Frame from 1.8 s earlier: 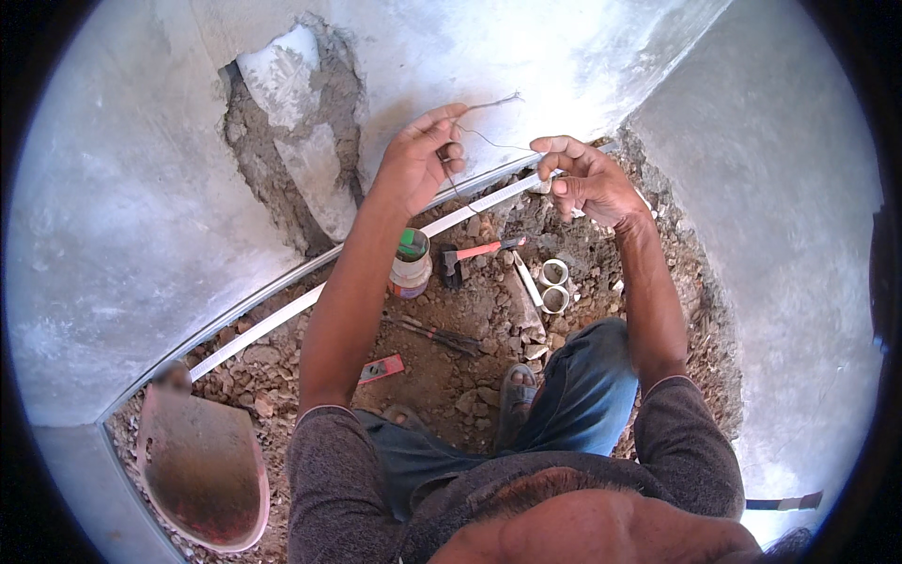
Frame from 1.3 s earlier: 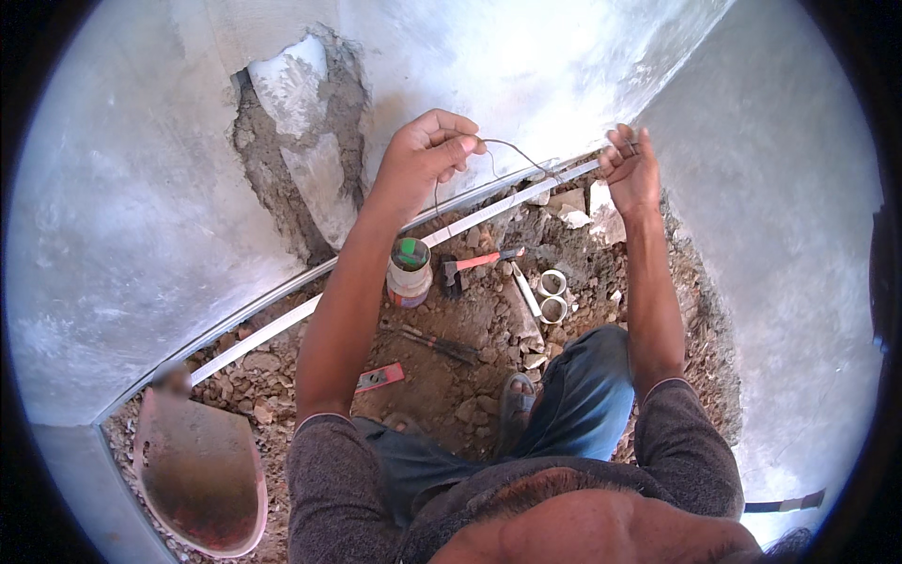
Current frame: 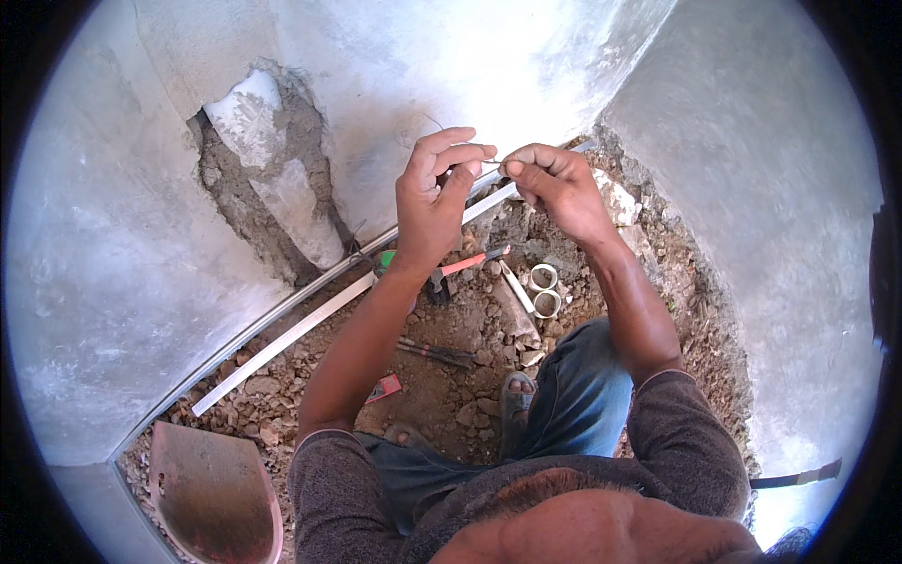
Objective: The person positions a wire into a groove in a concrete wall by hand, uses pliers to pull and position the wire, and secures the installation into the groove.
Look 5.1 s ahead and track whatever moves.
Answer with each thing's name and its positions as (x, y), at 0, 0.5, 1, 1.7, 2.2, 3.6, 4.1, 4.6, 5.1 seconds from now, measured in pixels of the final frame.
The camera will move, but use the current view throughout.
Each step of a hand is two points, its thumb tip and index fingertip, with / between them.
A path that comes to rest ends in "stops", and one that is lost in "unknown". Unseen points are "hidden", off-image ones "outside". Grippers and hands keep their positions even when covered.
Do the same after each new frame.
thin twisted metal wire: (492, 162) (490, 166) (498, 146) (472, 161) (476, 177) (486, 154) (490, 166) (465, 161) (477, 169)
left hand: (476, 163)/(463, 132) (470, 168)/(473, 145) (484, 175)/(465, 163) (460, 145)/(470, 151) (466, 159)/(455, 163) (470, 164)/(475, 169) (476, 169)/(477, 170) (448, 151)/(442, 150) (459, 168)/(460, 173)
right hand: (511, 167)/(501, 172) (507, 173)/(500, 182) (515, 153)/(505, 160) (503, 177)/(499, 169) (492, 181)/(491, 176) (505, 161)/(496, 164) (503, 171)/(499, 180) (479, 181)/(475, 190) (494, 175)/(492, 183)

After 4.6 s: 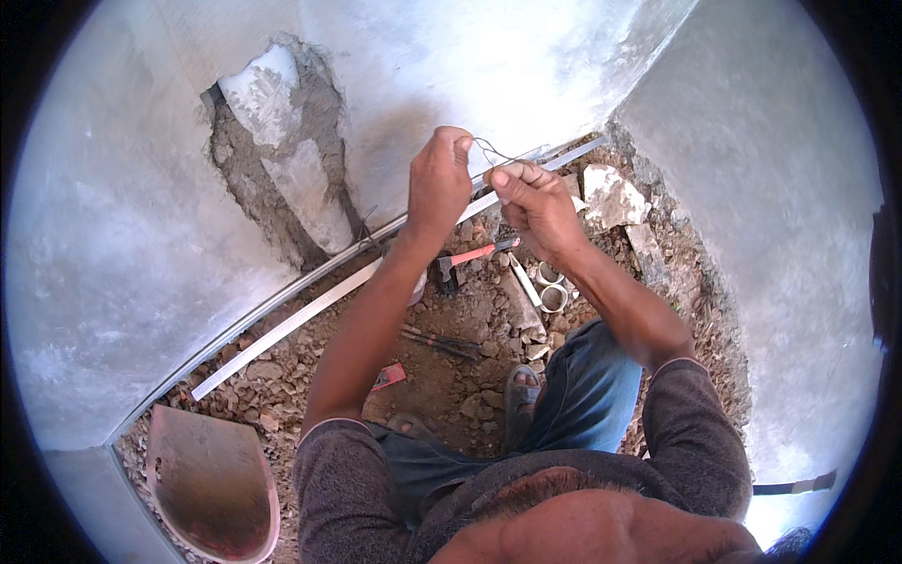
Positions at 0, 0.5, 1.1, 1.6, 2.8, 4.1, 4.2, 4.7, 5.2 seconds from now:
thin twisted metal wire: (486, 148) (497, 157) (501, 156) (518, 162) (502, 157) (492, 163) (497, 160) (498, 161) (492, 134)
left hand: (470, 138)/(463, 137) (480, 155)/(480, 160) (483, 161)/(487, 168) (499, 170)/(495, 171) (479, 159)/(477, 159) (467, 153)/(468, 156) (473, 158)/(473, 160) (478, 164)/(480, 169) (478, 138)/(470, 135)
right hand: (500, 169)/(496, 178) (514, 164)/(512, 172) (522, 143)/(517, 156) (538, 140)/(536, 163) (528, 159)/(526, 155) (519, 190)/(515, 185) (529, 172)/(527, 165) (521, 161)/(529, 138) (531, 170)/(524, 181)

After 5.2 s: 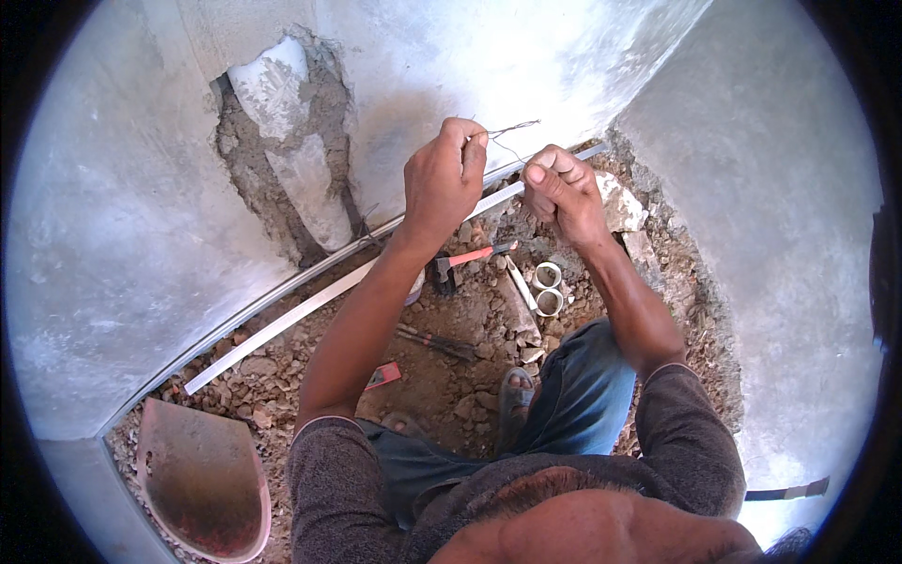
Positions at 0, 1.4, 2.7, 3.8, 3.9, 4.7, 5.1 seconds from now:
thin twisted metal wire: (498, 137) (519, 153) (516, 160) (510, 152) stops
left hand: (483, 140)/(475, 137) (496, 165)/(489, 156) (490, 166)/(485, 162) (489, 160)/(484, 154) (487, 157)/(484, 152) (495, 160)/(491, 152) (494, 160)/(494, 157)
right hand: (534, 173)/(527, 184) (546, 148)/(550, 145) (539, 159)/(539, 149) (547, 147)/(535, 146) (545, 151)/(537, 143) stops

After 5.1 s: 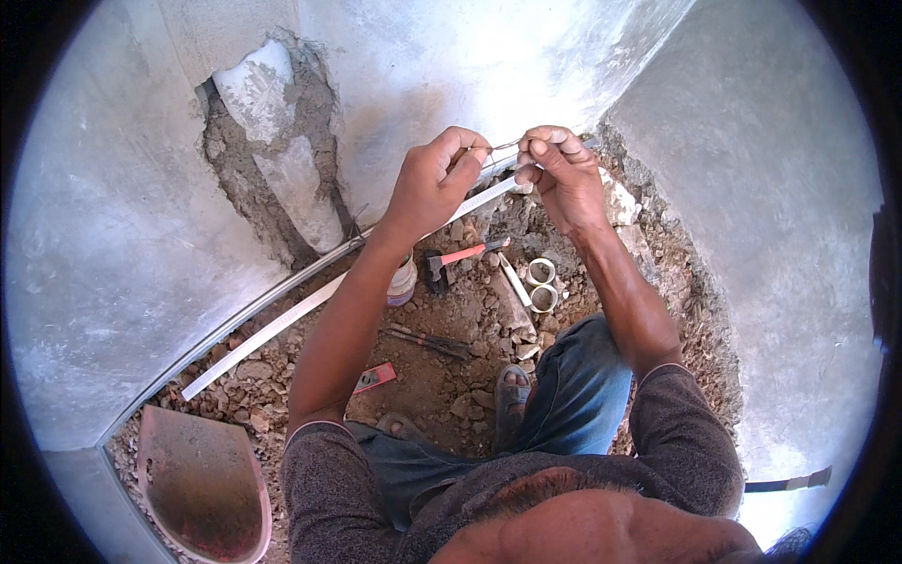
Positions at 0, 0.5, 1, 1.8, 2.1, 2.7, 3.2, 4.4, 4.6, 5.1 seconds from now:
thin twisted metal wire: (503, 147) (508, 162) (492, 145) (500, 149) (496, 145) (497, 154) (497, 159) (492, 180) (490, 172) (473, 178)
left hand: (481, 156)/(481, 153) (489, 171)/(486, 172) (468, 149)/(464, 146) (482, 157)/(483, 161) (481, 153)/(479, 155) (480, 163)/(478, 158) (480, 166)/(482, 155) (490, 186)/(492, 184) (484, 176)/(486, 163) (475, 186)/(471, 176)
right hand: (537, 144)/(531, 137) (537, 154)/(531, 151) (531, 169)/(528, 165) (514, 157)/(512, 157) (510, 149)/(500, 149) (511, 157)/(504, 165) (497, 167)/(494, 181) (492, 169)/(493, 172) (501, 158)/(502, 166) (486, 174)/(490, 174)

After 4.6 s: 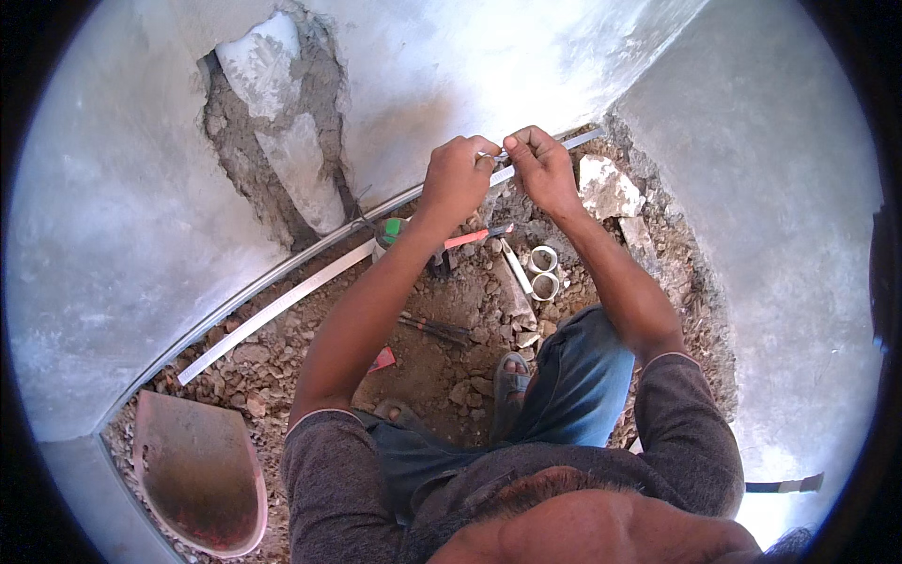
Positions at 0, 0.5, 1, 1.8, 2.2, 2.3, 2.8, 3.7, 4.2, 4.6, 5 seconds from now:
thin twisted metal wire: (496, 155) (479, 162) (493, 148) (468, 153) (482, 153) (482, 153) (486, 150) (490, 155) (463, 199) (439, 196) (471, 169)
left hand: (490, 159)/(492, 147) (481, 169)/(476, 160) (478, 144)/(491, 147) (466, 126)/(472, 130) (478, 143)/(489, 141) (480, 148)/(489, 141) (481, 145)/(485, 124) (462, 115)/(479, 119) (349, 58)/(365, 49) (268, 64)/(266, 50) (388, 88)/(384, 92)
right hand: (509, 142)/(509, 150) (492, 157)/(496, 158) (496, 155)/(492, 158) (482, 156)/(479, 165) (495, 160)/(491, 165) (496, 157)/(491, 163) (497, 155)/(491, 162) (497, 160)/(495, 163) (475, 208)/(467, 211) (478, 215)/(474, 217) (496, 175)/(490, 172)

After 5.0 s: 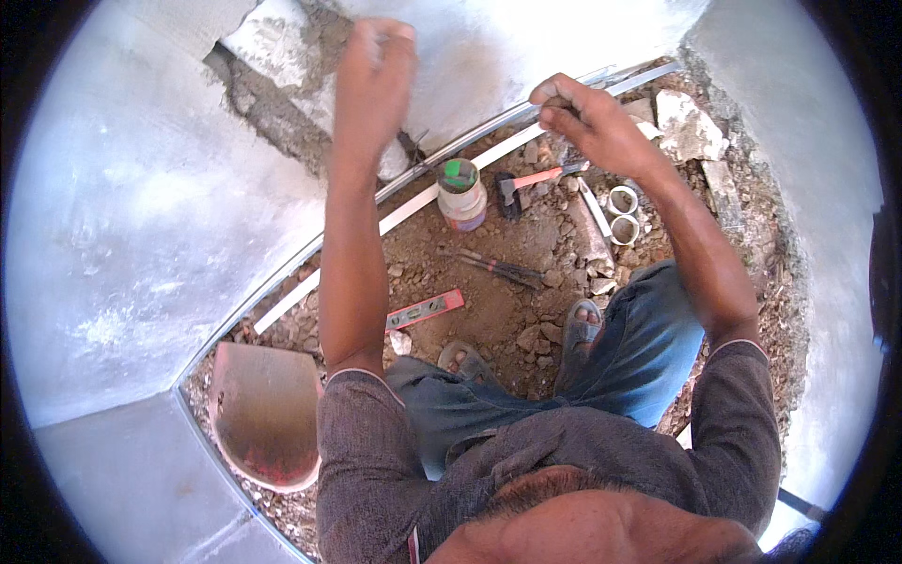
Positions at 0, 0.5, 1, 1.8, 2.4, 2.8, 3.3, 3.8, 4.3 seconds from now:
thin twisted metal wire: (519, 104) (531, 108) (544, 97) (522, 86) hidden hidden hidden hidden hidden
white container with green top: (461, 195) (461, 195) (461, 195) (461, 195) (461, 195) (461, 195) (461, 195) (455, 195) (345, 286)
left hand: (403, 34)/(405, 39) (527, 91)/(528, 98) (541, 106)/(539, 110) (502, 90)/(505, 78) (486, 241)/(503, 253) (476, 318)/(472, 311) (443, 263)/(443, 257) (442, 228)/(437, 214) (342, 321)/(339, 310)
right hand: (546, 110)/(541, 107) (545, 121)/(540, 103) (551, 103)/(546, 86) (550, 80)/(554, 112) (548, 187)/(530, 184) (487, 266)/(505, 278) (487, 199)/(493, 175) (473, 211)/(469, 188) (373, 293)/(361, 267)

